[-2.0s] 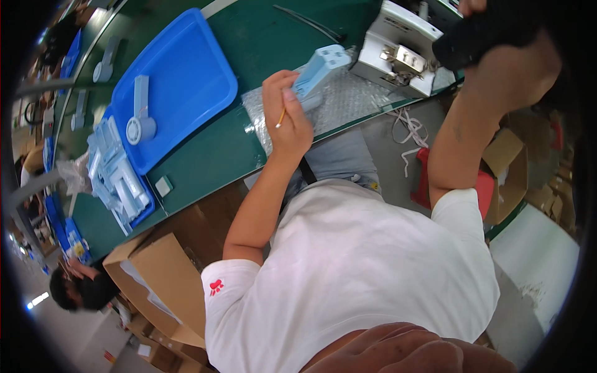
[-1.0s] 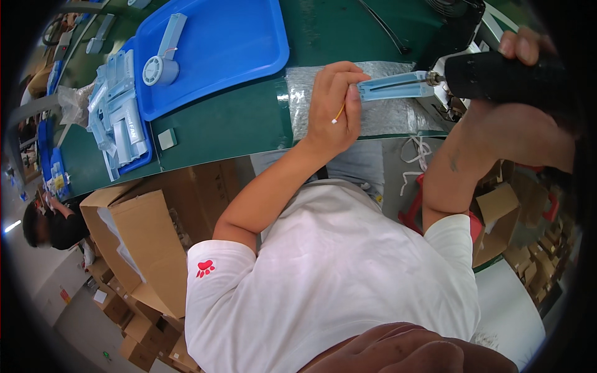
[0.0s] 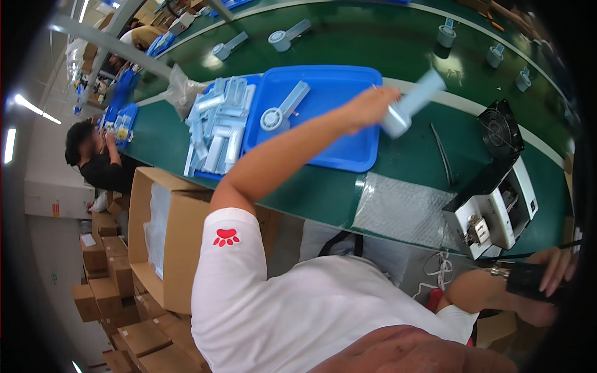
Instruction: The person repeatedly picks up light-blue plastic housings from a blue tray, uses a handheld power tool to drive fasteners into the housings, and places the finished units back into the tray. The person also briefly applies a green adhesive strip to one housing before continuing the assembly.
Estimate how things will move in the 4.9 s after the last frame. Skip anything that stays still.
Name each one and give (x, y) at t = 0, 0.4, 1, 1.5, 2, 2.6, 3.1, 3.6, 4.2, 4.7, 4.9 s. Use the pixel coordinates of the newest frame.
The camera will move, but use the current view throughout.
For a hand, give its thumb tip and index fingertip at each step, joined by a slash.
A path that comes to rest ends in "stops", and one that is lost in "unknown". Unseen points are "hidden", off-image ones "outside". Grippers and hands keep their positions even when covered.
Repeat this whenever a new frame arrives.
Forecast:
black electric screwdriver: (536, 283) (533, 270) (534, 257) (541, 277) (535, 255) (509, 241) (516, 237) (545, 234) (531, 263) (510, 265) (504, 249)
light-blue fan housing: (410, 104) (372, 20) (392, 24) (392, 24) (392, 24) (392, 24) (392, 24) (392, 24) hidden hidden hidden
light-blue fan housing: (286, 36) (286, 36) (297, 32) (365, 74) (432, 205) (428, 214) (424, 215) (422, 213) (428, 212) (427, 214) (429, 218)
left hand: (398, 92)/(401, 106) (367, 14)/(359, 17) (295, 46)/(293, 37) (338, 54)/(353, 58) (414, 188)/(414, 196) (411, 201)/(418, 202) (408, 201)/(416, 201) (406, 200)/(413, 199) (407, 197)/(415, 195) (410, 199)/(420, 199) (413, 202)/(422, 203)

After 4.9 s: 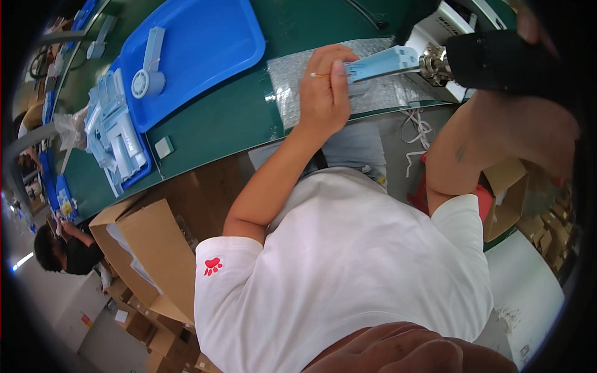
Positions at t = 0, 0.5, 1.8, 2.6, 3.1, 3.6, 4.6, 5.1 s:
black electric screwdriver: (504, 63) (484, 52) hidden (490, 47) (490, 57) (521, 68) (553, 101) (553, 111)
light-blue fan housing: (368, 68) (367, 69) (371, 68) (371, 69) (374, 72) (374, 72) outside hidden
left hand: (338, 62)/(352, 60) (342, 64)/(353, 62) (333, 63)/(349, 62) (343, 65)/(354, 62) (342, 65)/(354, 61) (345, 63)/(355, 60) outside (164, 64)/(145, 52)

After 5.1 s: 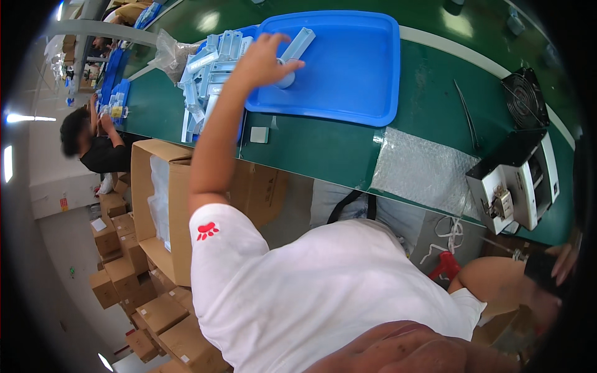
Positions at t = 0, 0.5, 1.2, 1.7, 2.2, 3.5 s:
black electric screwdriver: (548, 272) (565, 246) (543, 255) (534, 219) (561, 241) (542, 258)
light-blue fan housing: (291, 58) (408, 123) (459, 195) (460, 196) (453, 190) (458, 181)
left hand: (300, 65)/(287, 40) (381, 117)/(384, 112) (439, 182)/(448, 177) (439, 183)/(447, 179) (432, 184)/(442, 179) (437, 167)/(446, 165)

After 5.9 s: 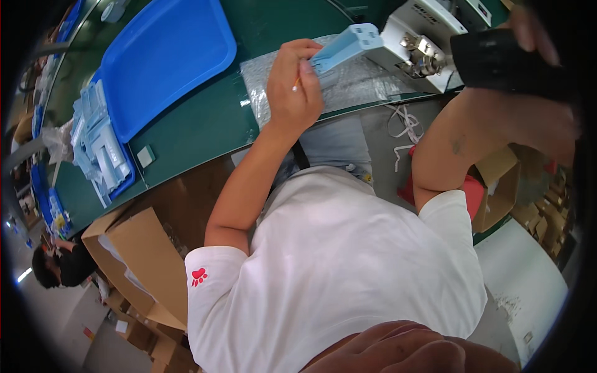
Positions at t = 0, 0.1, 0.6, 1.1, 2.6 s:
black electric screwdriver: (508, 63) (491, 35) (459, 14) (461, 28) (536, 51)
light-blue fan housing: (336, 52) (338, 57) (347, 61) (353, 65) outside
left hand: (309, 60)/(317, 54) (311, 62)/(318, 56) (313, 62)/(323, 56) (316, 64)/(326, 56) outside

